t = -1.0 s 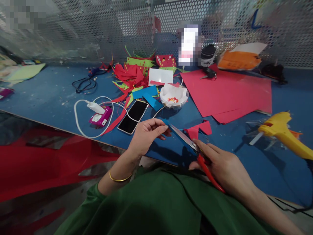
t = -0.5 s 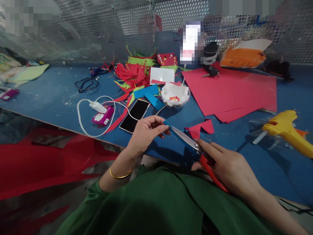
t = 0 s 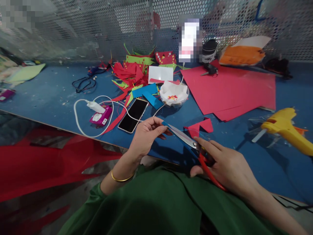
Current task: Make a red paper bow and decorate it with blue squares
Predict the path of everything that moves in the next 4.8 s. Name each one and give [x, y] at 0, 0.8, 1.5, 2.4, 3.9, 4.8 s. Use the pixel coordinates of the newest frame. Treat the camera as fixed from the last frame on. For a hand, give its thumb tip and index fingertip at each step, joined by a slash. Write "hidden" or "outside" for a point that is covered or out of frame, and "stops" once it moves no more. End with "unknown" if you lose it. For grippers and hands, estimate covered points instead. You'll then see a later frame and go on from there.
narrow blue paper strip: [177, 134] [181, 142] [179, 141] [179, 140] [180, 140] [183, 144]
right hand: [189, 168]/[194, 139] [189, 161]/[193, 143] [188, 171]/[191, 141] [189, 162]/[192, 143] [188, 162]/[194, 141] [185, 159]/[190, 143]

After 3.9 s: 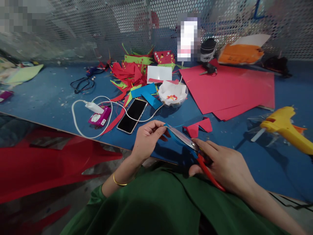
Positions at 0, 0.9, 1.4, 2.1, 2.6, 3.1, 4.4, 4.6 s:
red and yellow handled scissors: [197, 149] [194, 148] [208, 145] [201, 147] [197, 139] [197, 143] [196, 146] [197, 142]
narrow blue paper strip: [179, 140] [182, 144] [183, 140] [179, 147] [172, 143] [164, 128] [164, 131] [158, 146]
left hand: [169, 126]/[168, 130] [168, 126]/[167, 129] [165, 127]/[165, 128] [171, 136]/[173, 140] [172, 131]/[172, 132] [165, 126]/[168, 129] [168, 128]/[167, 134] [168, 128]/[169, 130]
right hand: [187, 162]/[193, 141] [184, 159]/[189, 143] [197, 149]/[196, 139] [186, 156]/[184, 144] [184, 150]/[183, 136] [189, 158]/[190, 133] [188, 155]/[186, 139] [188, 149]/[188, 139]

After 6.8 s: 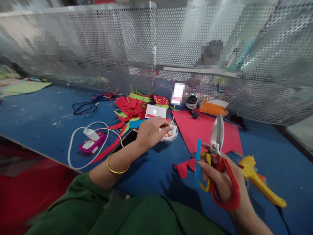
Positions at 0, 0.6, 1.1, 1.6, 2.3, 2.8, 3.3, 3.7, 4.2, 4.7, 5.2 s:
red and yellow handled scissors: [216, 159] [207, 148] [207, 149] [206, 150] [194, 146] [196, 144] [200, 161] [192, 162] stops
narrow blue paper strip: [198, 163] [193, 153] [192, 154] [192, 156] [180, 150] [159, 144] [161, 141] [161, 145] [160, 145] stops
white-lined bowl of paper bits: [169, 132] [167, 130] [169, 133] [168, 144] [170, 147] stops
left hand: [170, 127]/[167, 128] [166, 142]/[163, 143] [166, 144]/[163, 146] [160, 154]/[162, 155] [182, 142]/[181, 144] [167, 135]/[169, 135] [168, 136]/[168, 139] [170, 137]/[170, 141] [171, 138]/[170, 142] [171, 138]/[170, 143] [170, 139]/[168, 144]
right hand: [198, 159]/[199, 148] [192, 149]/[195, 140] [193, 150]/[194, 139] [192, 152]/[192, 142] [177, 151]/[182, 141] [187, 152]/[186, 142] [191, 169]/[192, 157] [181, 166]/[184, 167] stops

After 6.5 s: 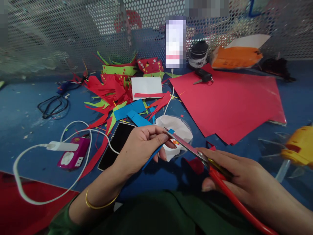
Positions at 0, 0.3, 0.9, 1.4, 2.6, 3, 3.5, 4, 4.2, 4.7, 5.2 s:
red and yellow handled scissors: [209, 165] [209, 165] [210, 163] [218, 160] [209, 165] [210, 165] [210, 165] [209, 162] [210, 162] [211, 160] [209, 163]
narrow blue paper strip: [156, 151] [156, 150] [158, 147] [156, 147] [157, 149] [158, 148] [159, 147] [159, 145] [159, 145] [157, 142] [162, 139]
right hand: [198, 178]/[193, 163] [197, 178]/[198, 171] [199, 175]/[198, 168] [202, 173]/[198, 155] [197, 176]/[197, 170] [198, 178]/[204, 177] [197, 177]/[200, 174] [198, 175]/[199, 172] [198, 174]/[199, 169] [197, 178]/[193, 151] [197, 175]/[192, 160]

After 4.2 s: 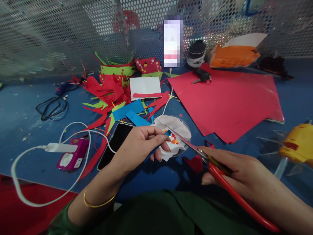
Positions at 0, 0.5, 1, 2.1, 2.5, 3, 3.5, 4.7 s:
narrow blue paper strip: [157, 146] [155, 143] [160, 139] [167, 132] [167, 133] [166, 134] stops
left hand: [171, 135]/[168, 143] [167, 131]/[166, 136] [169, 132]/[169, 139] [170, 134]/[168, 142] [170, 134]/[167, 142] [169, 134]/[168, 142] [169, 132]/[167, 138] [169, 133]/[169, 142]
right hand: [197, 174]/[197, 169] [195, 178]/[192, 151] [195, 175]/[190, 160] [197, 174]/[201, 176] [196, 176]/[198, 172] [197, 175]/[198, 173] [197, 180]/[192, 154] [196, 176]/[197, 172]

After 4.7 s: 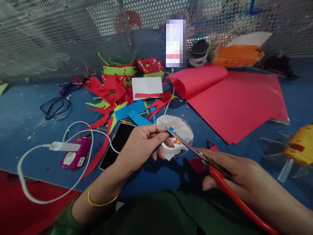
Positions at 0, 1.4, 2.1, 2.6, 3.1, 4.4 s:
red and yellow handled scissors: [210, 164] [211, 161] [209, 164] [208, 165] [237, 154] hidden
left hand: [171, 133]/[171, 142] [171, 131]/[170, 134] [172, 134]/[170, 139] [171, 134]/[171, 139] [176, 146]/[180, 135] [144, 117]/[143, 116]
right hand: [198, 176]/[199, 173] [198, 183]/[193, 155] [198, 177]/[195, 166] [198, 177]/[197, 173] [210, 162]/[206, 139] unknown

